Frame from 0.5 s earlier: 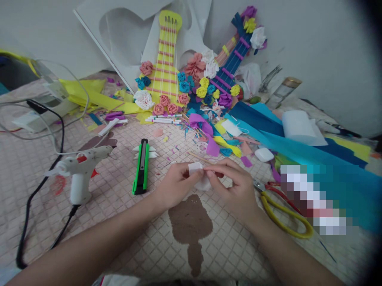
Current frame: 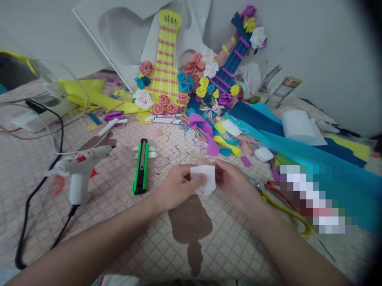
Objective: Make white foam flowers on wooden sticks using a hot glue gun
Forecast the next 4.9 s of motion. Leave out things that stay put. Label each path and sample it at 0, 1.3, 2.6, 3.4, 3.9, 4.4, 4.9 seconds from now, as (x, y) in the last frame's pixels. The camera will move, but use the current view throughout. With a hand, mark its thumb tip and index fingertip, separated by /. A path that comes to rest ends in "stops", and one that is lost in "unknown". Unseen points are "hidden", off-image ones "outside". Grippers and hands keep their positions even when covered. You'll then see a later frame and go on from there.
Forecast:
left hand: (203, 178)/(205, 184) (206, 181)/(201, 189) (210, 182)/(202, 192) (206, 179)/(196, 191) (204, 177)/(200, 187) (205, 176)/(201, 188) (206, 177)/(196, 188)
right hand: (215, 159)/(210, 168) (205, 173)/(203, 172) (206, 170)/(203, 173) (205, 169)/(202, 172) (206, 168)/(204, 171) (206, 170)/(204, 174) (205, 172)/(203, 173)

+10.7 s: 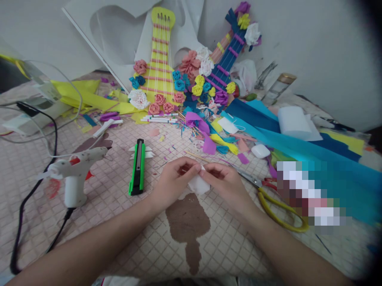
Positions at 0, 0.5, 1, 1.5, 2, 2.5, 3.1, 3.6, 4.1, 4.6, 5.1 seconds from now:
white foam petal: (199, 182) (200, 178) (201, 178) (201, 176) (199, 173) (199, 174) (199, 176) (199, 177) (200, 178) (204, 169) (203, 167)
left hand: (200, 167)/(200, 171) (200, 165)/(200, 171) (200, 165)/(199, 173) (203, 168)/(203, 174) (201, 166)/(201, 172) (201, 168)/(201, 172) (202, 172)/(201, 177) (201, 172)/(200, 177) (204, 171)/(201, 179) (197, 165)/(204, 176) (200, 162)/(203, 174)
right hand: (200, 170)/(199, 176) (202, 169)/(200, 172) (203, 167)/(201, 169) (204, 167)/(202, 167) (206, 165)/(203, 166) (205, 165)/(202, 166) (205, 165)/(201, 166) (204, 165)/(201, 167) (204, 165)/(201, 168) (213, 157)/(211, 160) (213, 157)/(211, 159)

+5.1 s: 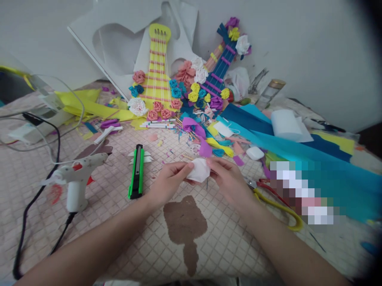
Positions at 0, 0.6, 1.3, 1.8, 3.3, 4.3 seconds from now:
white foam petal: (199, 170) (198, 168) (186, 177) (186, 183) (189, 187) (189, 186)
left hand: (195, 165)/(199, 176) (197, 162)/(198, 170) (184, 170)/(187, 177) (187, 173)/(185, 185) (185, 198)/(186, 195) (186, 195)/(185, 197)
right hand: (208, 160)/(206, 162) (213, 157)/(207, 148) (200, 177)/(196, 178) (198, 184)/(196, 189) (198, 193)/(198, 194) (198, 189)/(199, 193)

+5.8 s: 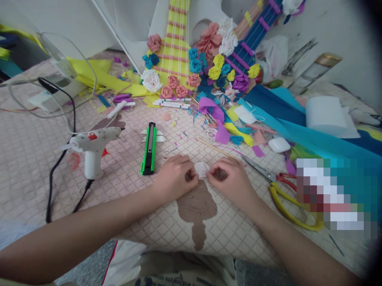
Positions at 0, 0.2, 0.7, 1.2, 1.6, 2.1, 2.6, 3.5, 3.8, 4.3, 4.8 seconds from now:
white foam petal: (201, 169) (202, 169) (202, 170) (203, 170) (204, 170) (201, 171) (202, 154) (203, 154) (205, 158) (201, 165) (197, 164)
left hand: (195, 175)/(191, 179) (195, 176)/(189, 180) (196, 175)/(189, 180) (192, 175)/(187, 179) (192, 176)/(186, 179) (191, 171)/(183, 174) (188, 157)/(191, 147) (207, 151)/(203, 153) (210, 155)/(207, 156) (207, 161)/(204, 165) (204, 158)/(203, 164)
right hand: (210, 173)/(215, 178) (208, 172)/(216, 176) (208, 175)/(216, 176) (213, 174)/(219, 176) (221, 166)/(215, 156) (204, 164)/(200, 163) (206, 150)/(207, 150) (239, 142)/(236, 130) (223, 157)/(215, 154) (250, 140)/(246, 144) (212, 161)/(204, 163)

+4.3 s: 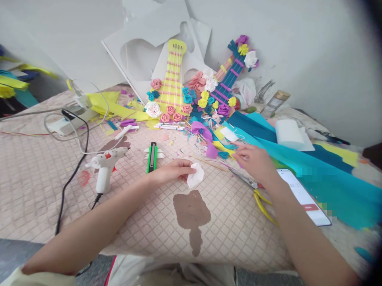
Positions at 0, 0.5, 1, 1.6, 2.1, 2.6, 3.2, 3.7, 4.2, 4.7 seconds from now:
left hand: (199, 172)/(198, 175) (197, 170)/(196, 175) (186, 170)/(187, 169) (185, 184)/(184, 188) (187, 187)/(184, 183) (186, 184)/(186, 181) (185, 181)/(187, 184) (187, 182)/(187, 188) (188, 183)/(190, 186) (187, 184)/(187, 185)
right hand: (233, 155)/(231, 158) (204, 172)/(198, 174) (202, 181)/(199, 185) (200, 183)/(200, 185) stops

